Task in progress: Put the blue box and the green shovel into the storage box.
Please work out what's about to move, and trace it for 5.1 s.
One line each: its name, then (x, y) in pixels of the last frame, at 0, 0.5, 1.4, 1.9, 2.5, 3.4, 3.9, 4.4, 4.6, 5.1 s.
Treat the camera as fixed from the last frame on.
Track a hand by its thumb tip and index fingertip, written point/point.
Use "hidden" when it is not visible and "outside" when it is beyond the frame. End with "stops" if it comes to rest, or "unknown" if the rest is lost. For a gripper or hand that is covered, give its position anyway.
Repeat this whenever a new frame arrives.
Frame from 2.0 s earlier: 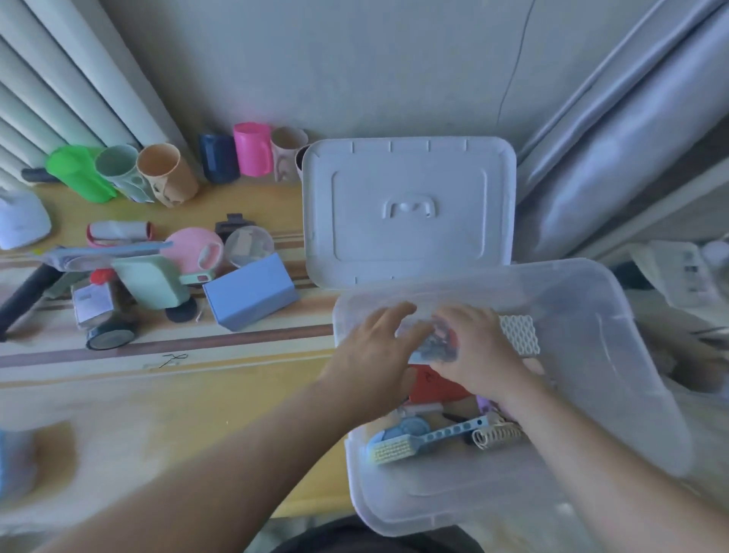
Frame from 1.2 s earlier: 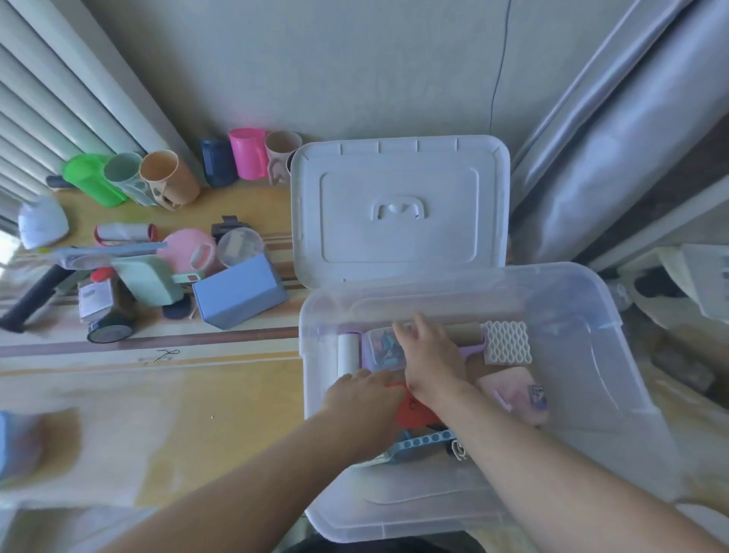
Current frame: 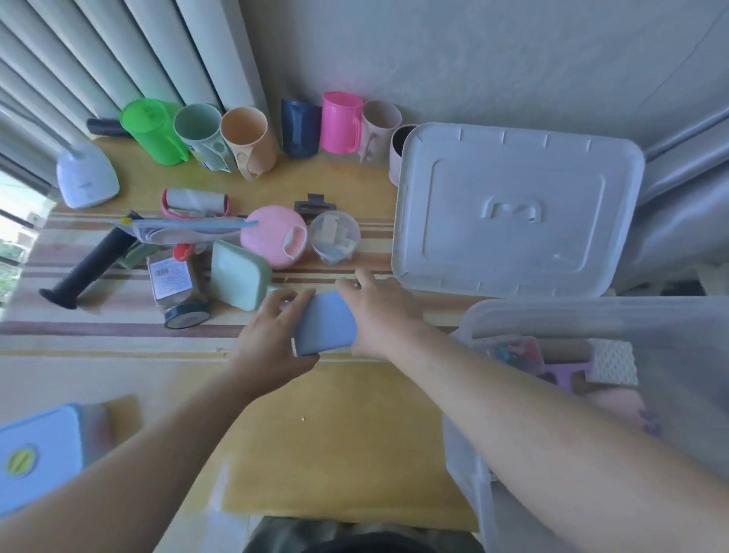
blue box: (326, 323) (521, 376) (672, 412) (638, 349) (650, 346) stops
green shovel: (240, 276) (240, 276) (240, 276) (240, 276) (240, 276) (238, 285) (258, 335) (520, 371) (599, 431) (515, 469)
clear jar with black lid: (178, 290) (178, 290) (178, 290) (178, 290) (178, 290) (177, 278) (183, 322) (448, 408) (618, 427) (631, 439)
left hand: (315, 357)/(310, 290) (605, 478)/(591, 323) outside (587, 458)/(591, 423) (434, 378)/(456, 363) (205, 297)/(180, 259) (177, 342)/(157, 294) (474, 446)/(465, 362) (639, 463)/(650, 394) (644, 477)/(654, 392)
right hand: (363, 339)/(347, 290) (569, 455)/(569, 366) outside (706, 391)/(717, 322) (510, 391)/(494, 347) (268, 306)/(260, 322) (304, 348)/(299, 325) (603, 394)/(594, 365) (671, 455)/(654, 435) (583, 468)/(570, 416)

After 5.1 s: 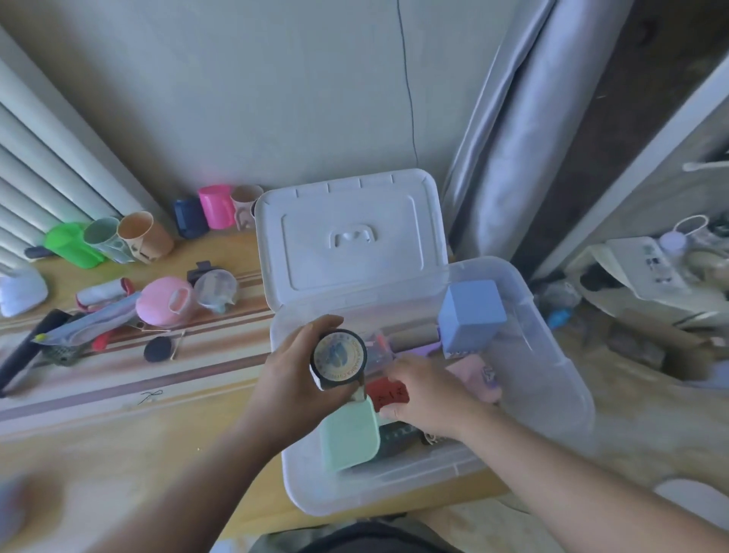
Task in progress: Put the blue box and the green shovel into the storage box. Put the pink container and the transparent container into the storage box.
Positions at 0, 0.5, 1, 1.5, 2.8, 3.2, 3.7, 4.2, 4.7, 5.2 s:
clear jar with black lid: (339, 360) (406, 354) (431, 323) hidden hidden (431, 363) stops
round pink container: (166, 301) (166, 301) (166, 301) (166, 301) (162, 312) (207, 326) (402, 372) (423, 378) (375, 368) (337, 359)
black round disc: (158, 349) (158, 349) (158, 349) (158, 349) (165, 367) (175, 370) (354, 403) (349, 450) (343, 445) (343, 445)
left hand: (360, 387)/(341, 322) (411, 390)/(388, 321) (389, 408)/(390, 376) (346, 377)/(356, 355) (155, 380)/(157, 353) (160, 387)/(175, 347) (344, 415)/(348, 384) (365, 439)/(369, 401) (387, 412)/(358, 319) (360, 407)/(328, 352)
right hand: (378, 411)/(374, 375) (401, 378)/(400, 308) (425, 343)/(419, 291) (375, 367)/(369, 331) (154, 342)/(145, 287) (180, 370)/(183, 293) (381, 417)/(385, 330) (408, 423)/(409, 333) (401, 332)/(380, 341) (331, 348)/(346, 335)

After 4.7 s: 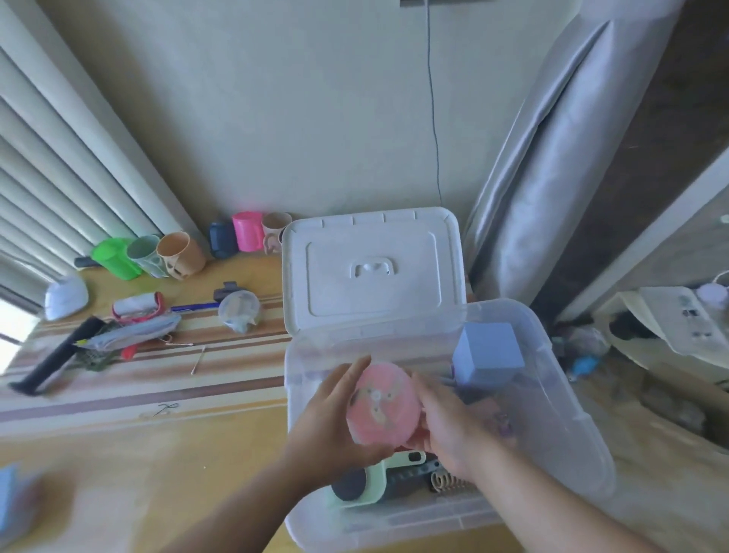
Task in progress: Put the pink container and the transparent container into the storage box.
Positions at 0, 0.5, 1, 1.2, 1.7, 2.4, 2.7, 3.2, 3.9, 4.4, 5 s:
round pink container: (384, 404) (347, 390) stops
round transparent container: (239, 311) (239, 311) (239, 311) (239, 311) (230, 308) (209, 348) (201, 313) (411, 427) (405, 435) (399, 437) (388, 441)
clear zip bag with blue seal: (131, 333) (131, 333) (131, 333) (131, 333) (131, 333) (159, 327) (187, 299) (379, 380) (383, 388) (382, 440) (395, 370)
left hand: (392, 452)/(369, 354) (366, 443)/(339, 383) (342, 424)/(351, 388) (291, 407)/(306, 396) (148, 367)/(159, 347) (122, 339)/(130, 330) (155, 317)/(160, 308) (333, 394)/(346, 385) (356, 405)/(358, 390) (385, 428)/(386, 400) (375, 411)/(381, 386)
right hand: (412, 370)/(390, 377) (341, 379)/(357, 366) (361, 394)/(355, 363) (348, 398)/(342, 373) (215, 329)/(214, 296) (196, 369)/(203, 325) (186, 353)/(206, 279) (413, 460)/(413, 394) (399, 454)/(402, 399) (411, 466)/(393, 436) (427, 367)/(412, 357)

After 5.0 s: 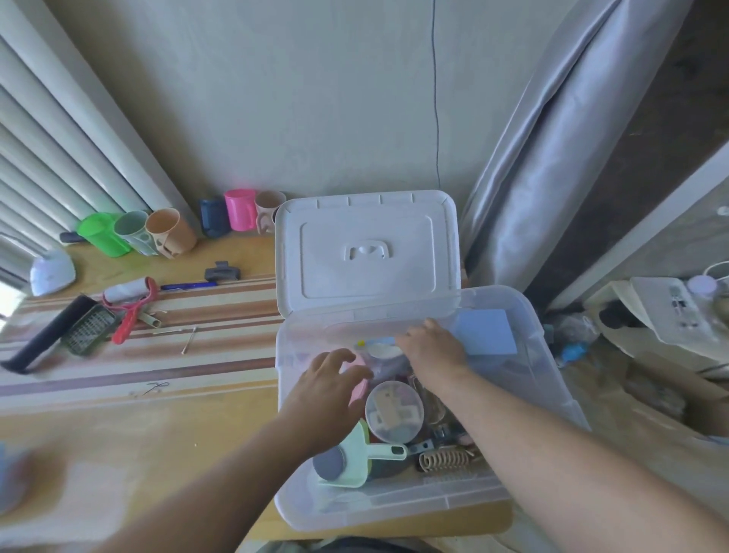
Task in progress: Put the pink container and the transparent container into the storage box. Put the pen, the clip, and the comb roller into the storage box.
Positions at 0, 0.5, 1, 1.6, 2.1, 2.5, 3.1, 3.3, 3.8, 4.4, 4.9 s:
blue pen: (189, 285) (189, 285) (189, 285) (189, 285) (196, 322) (196, 369) (161, 387) (166, 389) (133, 412) (132, 434) (191, 342)
dark gray clip: (222, 271) (222, 271) (222, 271) (217, 274) (226, 311) (204, 348) (205, 384) (217, 399) (186, 395) (198, 410) (214, 339)
white cotton swab: (167, 332) (167, 332) (167, 332) (167, 332) (167, 352) (167, 369) (167, 398) (170, 401) (172, 409) hidden hidden
left hand: (366, 393)/(373, 369) (353, 401)/(366, 384) (156, 348)/(164, 333) (141, 300)/(146, 276) (181, 311)/(190, 306) (185, 367)/(188, 360) (166, 401)/(159, 386) (159, 394)/(160, 394) (155, 401)/(153, 404) (135, 430)/(127, 435) (201, 342)/(201, 347)
right hand: (420, 351)/(405, 341) (400, 362)/(391, 352) (206, 307)/(199, 303) (220, 286)/(215, 271) (222, 317)/(227, 306) (201, 354)/(206, 343) (195, 397)/(207, 379) (216, 408)/(216, 390) (202, 392)/(189, 387) (216, 407)/(207, 409) (210, 348)/(224, 345)

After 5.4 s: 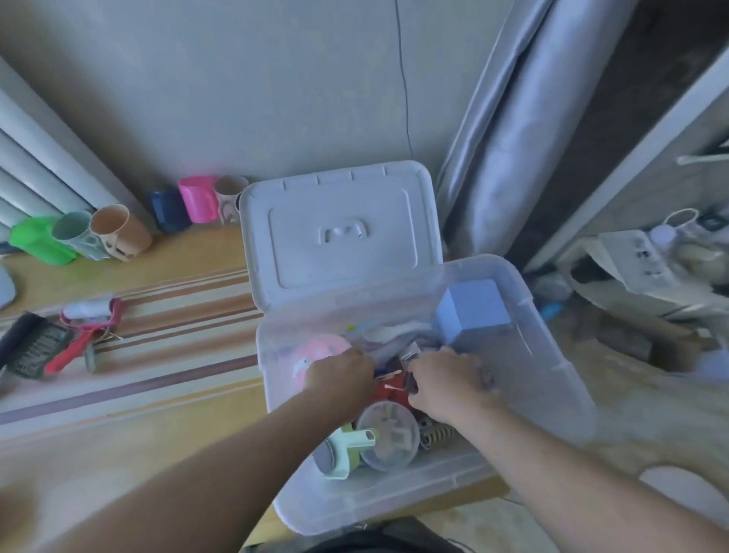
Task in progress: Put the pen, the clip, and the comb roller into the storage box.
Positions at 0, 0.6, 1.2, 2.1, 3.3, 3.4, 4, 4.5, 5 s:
blue pen: (376, 371) (389, 362) (392, 383) hidden hidden hidden hidden (383, 371) hidden
red lint roller: (89, 323) (89, 323) (89, 323) (89, 323) (200, 358) (198, 358) (392, 332) (444, 395) (500, 400)
pale green comb brush: (90, 356) (90, 356) (90, 356) hidden (125, 369) (126, 384) (319, 354) (405, 398) (382, 380)
left hand: (368, 370)/(361, 372) (377, 382)/(392, 351) (383, 391)/(399, 371) (55, 374)/(62, 342) (101, 408)/(107, 369) (99, 426)/(106, 375) (273, 388)/(294, 342) (365, 417)/(396, 388) (295, 372)/(302, 359)
right hand: (410, 391)/(414, 377) (397, 388)/(417, 364) (410, 384)/(407, 380) (122, 346)/(113, 337) (170, 387)/(175, 385) (166, 390)/(174, 382) (402, 383)/(407, 387) (495, 403)/(478, 390) (362, 400)/(349, 343)

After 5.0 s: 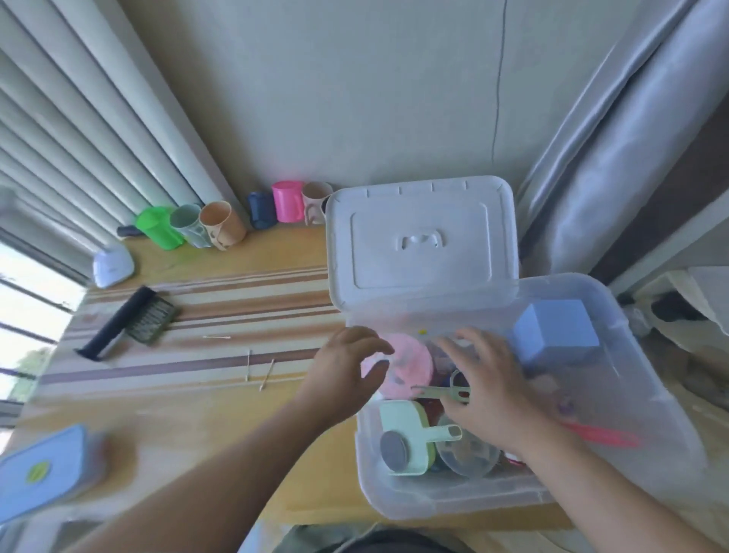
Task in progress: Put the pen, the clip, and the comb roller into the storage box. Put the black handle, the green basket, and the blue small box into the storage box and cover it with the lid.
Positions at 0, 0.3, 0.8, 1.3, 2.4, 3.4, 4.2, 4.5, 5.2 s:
black cylindrical handle: (116, 323) (116, 323) (116, 323) (116, 323) (116, 323) (116, 323) (116, 323) (123, 313) (169, 336)
small dark green basket: (151, 320) (151, 320) (151, 320) (151, 320) (151, 320) (151, 320) (151, 320) (151, 320) (177, 350)
white cotton swab: (267, 374) (267, 374) (262, 384) (275, 387) (267, 395) hidden hidden hidden hidden
white cotton swab: (248, 365) (248, 365) (246, 369) hidden (264, 392) hidden hidden hidden hidden
white cotton swab: (216, 337) (216, 337) (221, 336) (219, 364) (230, 405) hidden hidden hidden hidden
left hand: (383, 364)/(390, 353) (241, 356)/(251, 344) (205, 340)/(215, 334) (205, 367)/(207, 374) (215, 419)/(223, 410) (421, 458)/(411, 455) (140, 354)/(142, 333) (102, 339)/(102, 319) (143, 359)/(146, 338)
right hand: (443, 400)/(434, 344) (316, 358)/(301, 336) (263, 368)/(236, 360) (281, 382)/(272, 377) (285, 383)/(279, 384) (465, 446)/(472, 441) (179, 340)/(180, 309) (167, 336)/(158, 321) (195, 347)/(179, 327)

